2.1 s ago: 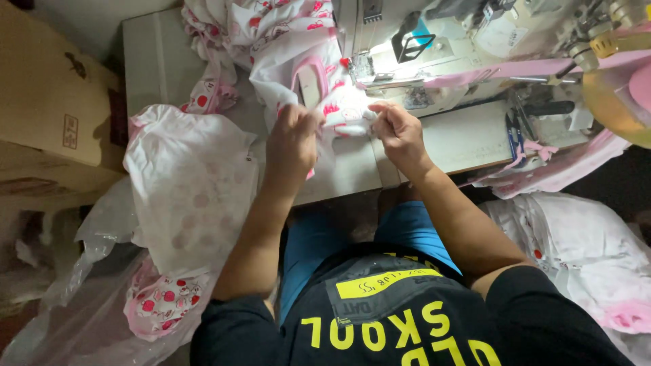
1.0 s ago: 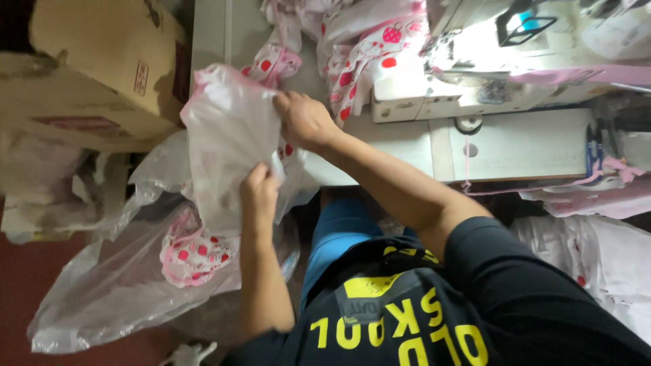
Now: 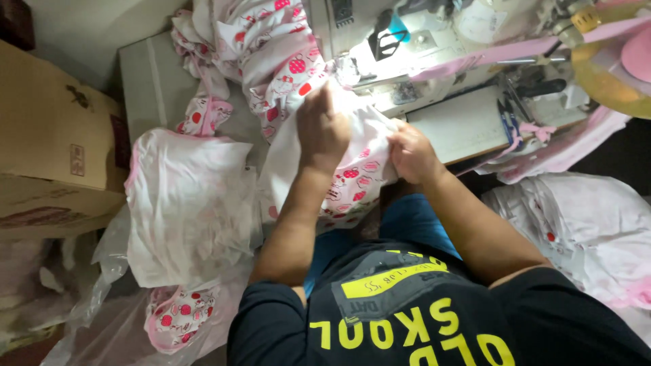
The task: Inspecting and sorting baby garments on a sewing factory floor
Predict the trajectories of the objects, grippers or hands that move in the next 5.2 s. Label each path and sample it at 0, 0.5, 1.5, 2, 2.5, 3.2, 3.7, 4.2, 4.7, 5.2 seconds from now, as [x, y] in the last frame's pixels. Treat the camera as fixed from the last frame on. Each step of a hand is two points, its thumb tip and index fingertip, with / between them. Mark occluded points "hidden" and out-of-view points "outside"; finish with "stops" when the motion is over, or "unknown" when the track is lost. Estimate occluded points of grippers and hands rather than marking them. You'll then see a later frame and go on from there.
white strawberry-print baby shirt with pink trim: [331, 163] [334, 155] [322, 141] [318, 133] [321, 134] [294, 117] [290, 140] [287, 156] [283, 169] [294, 178]
blue and black thread snips: [508, 122] [508, 122] [508, 122] [508, 122] [508, 122] [493, 118] [441, 127] [334, 98] [354, 120] [329, 140]
left hand: [340, 110]/[331, 90] [306, 166]/[295, 143] [297, 89]/[276, 65] [318, 183]/[322, 152] [305, 186]/[321, 158] [318, 107]/[317, 82] [308, 101]/[308, 96] [308, 129]/[305, 127] [332, 193]/[324, 195] [331, 184]/[325, 172]
right hand: [383, 139]/[379, 134] [369, 150]/[374, 152] [371, 157]/[371, 161] [368, 155]/[371, 144] [372, 153]/[368, 137] [487, 128]/[501, 123] [441, 131]/[432, 129] [345, 109]/[336, 92] [362, 128]/[358, 120] [327, 145]/[329, 145]

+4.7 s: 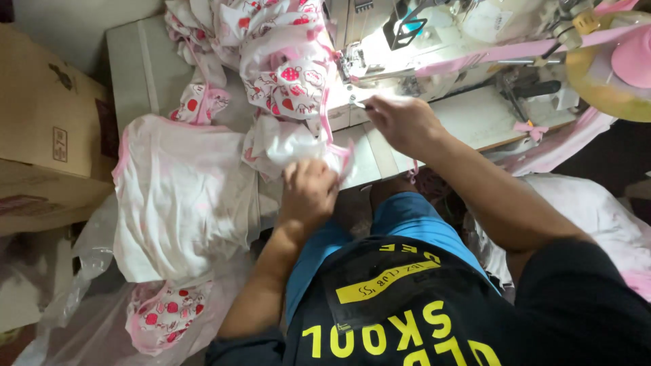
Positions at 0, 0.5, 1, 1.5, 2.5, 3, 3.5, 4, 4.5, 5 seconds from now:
white strawberry-print baby shirt with pink trim: [295, 150] [303, 161] [303, 163] [300, 168] [286, 150] [328, 178] [338, 183] [340, 190] stops
blue and black thread snips: [364, 106] [336, 128] [352, 148] [388, 159] [387, 175] [400, 150] [396, 138] [384, 155] [381, 156] [378, 155]
left hand: [340, 179]/[332, 181] [337, 171]/[331, 159] [296, 171]/[298, 155] [301, 183]/[312, 173] [323, 174]/[324, 160] [365, 180]/[371, 173] [358, 168]/[360, 165] [356, 162]/[360, 159] [359, 169]/[361, 166] [357, 171]/[361, 167]
right hand: [372, 114]/[368, 106] [335, 130]/[336, 131] [348, 151]/[346, 153] [378, 167]/[377, 157] [377, 177]/[370, 166] [371, 162]/[374, 162] [376, 153]/[373, 151] [377, 167]/[372, 160] [373, 166]/[369, 164] [372, 167]/[368, 165]

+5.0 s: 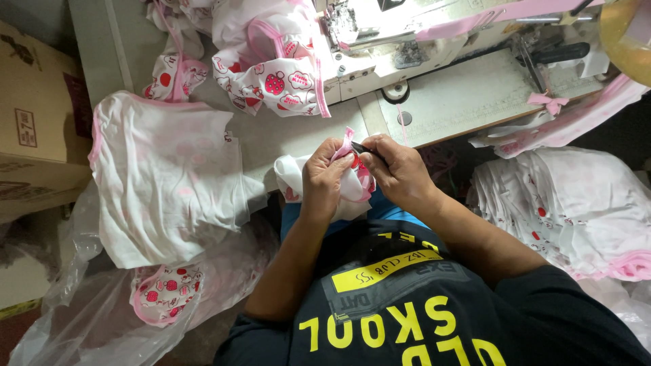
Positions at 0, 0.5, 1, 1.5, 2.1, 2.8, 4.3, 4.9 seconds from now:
left hand: [348, 156]/[352, 152] [348, 157]/[351, 153] [349, 156]/[351, 153] [349, 159]/[350, 156] [348, 162]/[351, 158] [342, 162]/[346, 155] [350, 164]/[353, 161] [354, 177]/[361, 168]

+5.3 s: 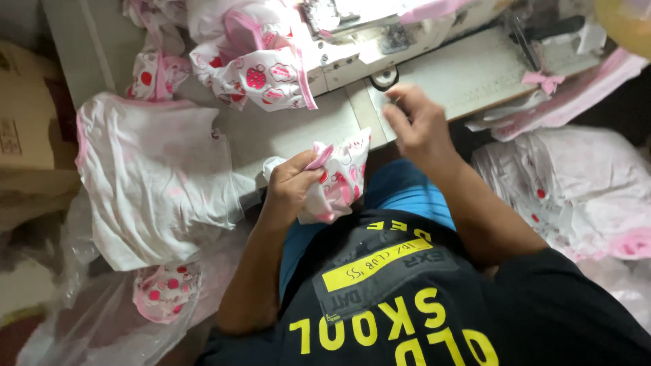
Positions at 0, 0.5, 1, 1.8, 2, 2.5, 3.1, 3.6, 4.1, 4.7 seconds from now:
white strawberry-print baby shirt with pink trim: [328, 181] [305, 165] [316, 174] [317, 158] [327, 135] [325, 129] [327, 150] [326, 160] stops
blue and black thread snips: [352, 134] [341, 130] [339, 137] [368, 103] [398, 66] [353, 69] [332, 112] [325, 119] [319, 126] [325, 125]
left hand: [326, 168]/[327, 158] [288, 137]/[285, 135] [321, 124]/[318, 126] [245, 148]/[238, 140] [81, 247]/[79, 222] [119, 248]/[113, 230] [273, 96]/[285, 109] [299, 121]/[294, 119] [275, 134]/[272, 126] [255, 122]/[260, 119]
right hand: [379, 117]/[375, 103] [325, 121]/[321, 116] [331, 130]/[325, 121] [350, 98]/[350, 98] [387, 60]/[393, 69] [350, 61]/[352, 69] [322, 120]/[327, 117] [320, 120]/[326, 122] [311, 126]/[319, 129] [315, 128]/[329, 128]

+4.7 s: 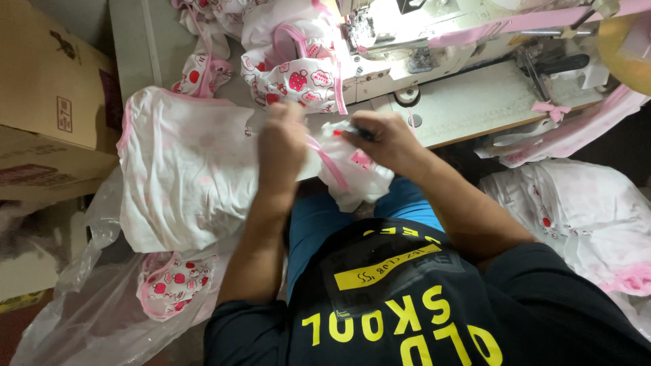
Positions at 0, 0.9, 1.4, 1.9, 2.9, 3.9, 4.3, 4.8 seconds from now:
white strawberry-print baby shirt with pink trim: [351, 166] [370, 140] [367, 147] [349, 140] [364, 128] [338, 98] [334, 83] [310, 50]
blue and black thread snips: [359, 131] [409, 93] [441, 100] [464, 106] stops
left hand: [293, 126]/[299, 124] [330, 177]/[321, 156] [320, 125]/[323, 115] [329, 61]/[337, 54] [368, 80]/[363, 56] [311, 56]/[289, 30] [336, 143]/[349, 114] [293, 65]/[305, 56]
right hand: [346, 136]/[358, 137] [383, 94]/[397, 112] [423, 107]/[434, 82] [362, 132]/[368, 136] [399, 121]/[400, 118] [381, 124]/[380, 129] [387, 121]/[386, 94] [372, 77]/[369, 83]

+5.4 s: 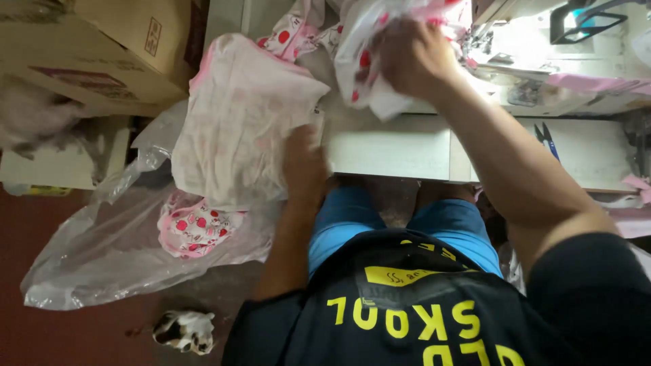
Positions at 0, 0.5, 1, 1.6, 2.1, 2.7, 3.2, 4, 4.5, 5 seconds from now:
white strawberry-print baby shirt with pink trim: [392, 56] [418, 29] [418, 29] [418, 29] [418, 29] hidden hidden hidden hidden hidden
white strawberry-print baby shirt with pink trim: [247, 122] [239, 122] [400, 142] [435, 136] [427, 108] [435, 99] [427, 54] [389, 38] [404, 22] [404, 22]
white strawberry-print baby shirt with pink trim: hidden hidden [256, 131] [256, 131] [256, 131] [256, 131] [256, 131] [251, 121] [258, 125] [403, 137]
left hand: [320, 150]/[317, 129] [274, 166]/[277, 165] [431, 109]/[447, 96] [467, 86]/[467, 61] [403, 91]/[392, 53] [414, 114]/[430, 98] [397, 75]/[432, 53] [296, 152]/[296, 146] [224, 156]/[215, 160] [440, 119]/[457, 97]
right hand: [371, 53]/[383, 50] [304, 121]/[298, 96] [447, 150]/[443, 145] [488, 138]/[486, 139] [473, 154]/[472, 159] [464, 152]/[463, 133] [473, 102]/[472, 91] [363, 56]/[364, 46] [305, 86]/[294, 61] [460, 161]/[454, 160]

